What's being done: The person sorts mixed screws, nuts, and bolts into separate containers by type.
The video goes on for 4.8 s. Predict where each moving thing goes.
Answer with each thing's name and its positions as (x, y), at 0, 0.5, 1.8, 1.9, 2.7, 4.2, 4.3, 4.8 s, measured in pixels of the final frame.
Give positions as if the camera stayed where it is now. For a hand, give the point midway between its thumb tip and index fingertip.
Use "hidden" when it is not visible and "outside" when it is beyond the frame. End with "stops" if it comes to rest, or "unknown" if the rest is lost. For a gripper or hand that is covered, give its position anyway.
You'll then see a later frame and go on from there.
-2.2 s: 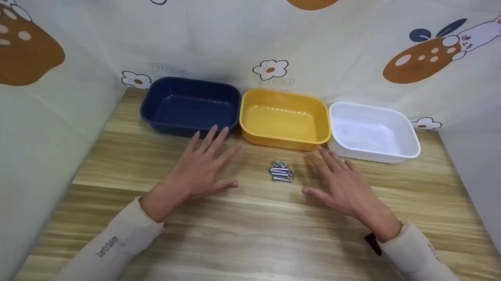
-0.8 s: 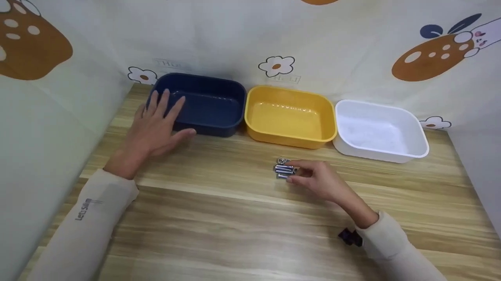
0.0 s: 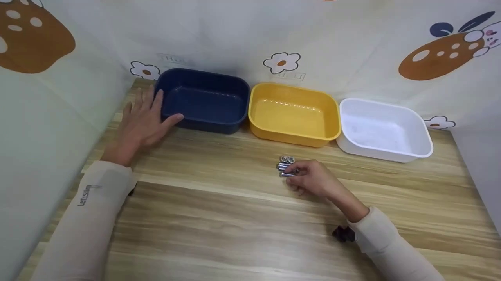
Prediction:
silver bolt: (287, 175) (286, 177) (274, 159) (273, 155) (247, 135) (229, 105) (229, 105) (235, 101)
right hand: (282, 181) (282, 183) (271, 165) (270, 160) (243, 141) (225, 110) stops

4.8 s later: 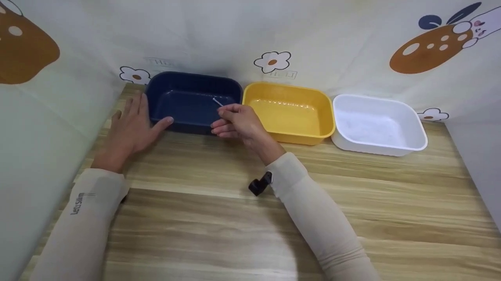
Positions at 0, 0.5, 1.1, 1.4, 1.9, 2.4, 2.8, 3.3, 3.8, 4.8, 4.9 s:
right hand: (215, 113) (215, 114) (218, 125) (225, 131) (233, 138) (243, 146) (253, 150) (265, 155) (269, 161) (269, 169) (268, 169)

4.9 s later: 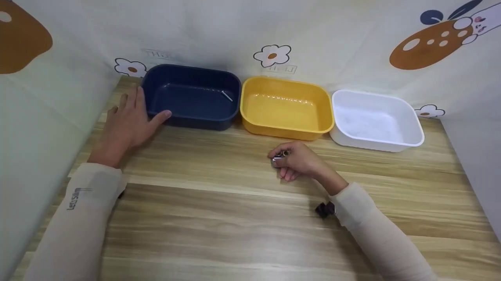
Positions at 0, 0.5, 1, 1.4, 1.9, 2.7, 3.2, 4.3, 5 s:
silver bolt: (278, 158) (278, 158) (277, 150) (271, 144) (253, 138) hidden hidden hidden (212, 114)
silver bolt: (276, 163) (275, 165) (233, 159) stops
right hand: (267, 164) (267, 167) (265, 160) (260, 150) (248, 143) (229, 124) (223, 114) (209, 100) (210, 101)

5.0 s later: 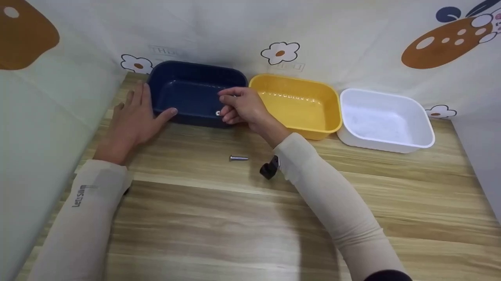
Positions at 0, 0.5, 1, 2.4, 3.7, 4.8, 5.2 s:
silver bolt: (219, 113) (224, 102) stops
right hand: (216, 99) (215, 99) (217, 99) (235, 126) (233, 158) (232, 165) (232, 165)

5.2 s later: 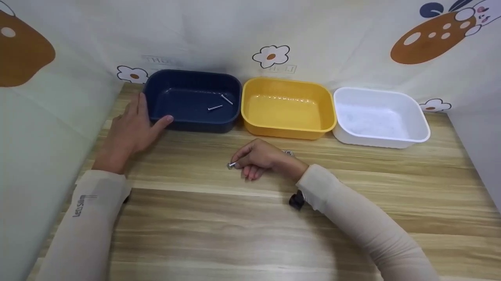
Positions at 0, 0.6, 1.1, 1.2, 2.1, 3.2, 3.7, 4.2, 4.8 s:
silver bolt: (233, 164) (233, 157) (232, 140) (230, 135) (224, 111) (231, 114) stops
right hand: (229, 169) (230, 161) (230, 144) (229, 139) (222, 115) (219, 113) (218, 114) (223, 114) (231, 124)

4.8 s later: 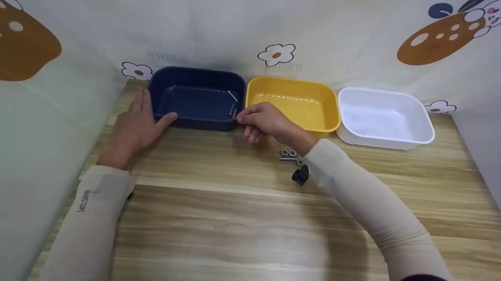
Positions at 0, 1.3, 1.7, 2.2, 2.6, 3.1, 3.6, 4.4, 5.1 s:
silver bolt: (288, 158) hidden hidden (284, 159) (285, 159) (285, 160) (285, 160) (272, 144) (248, 119)
right hand: (235, 122) (262, 148) (273, 155) (280, 161) (280, 163) (281, 165) (280, 164) (269, 148) (244, 124)

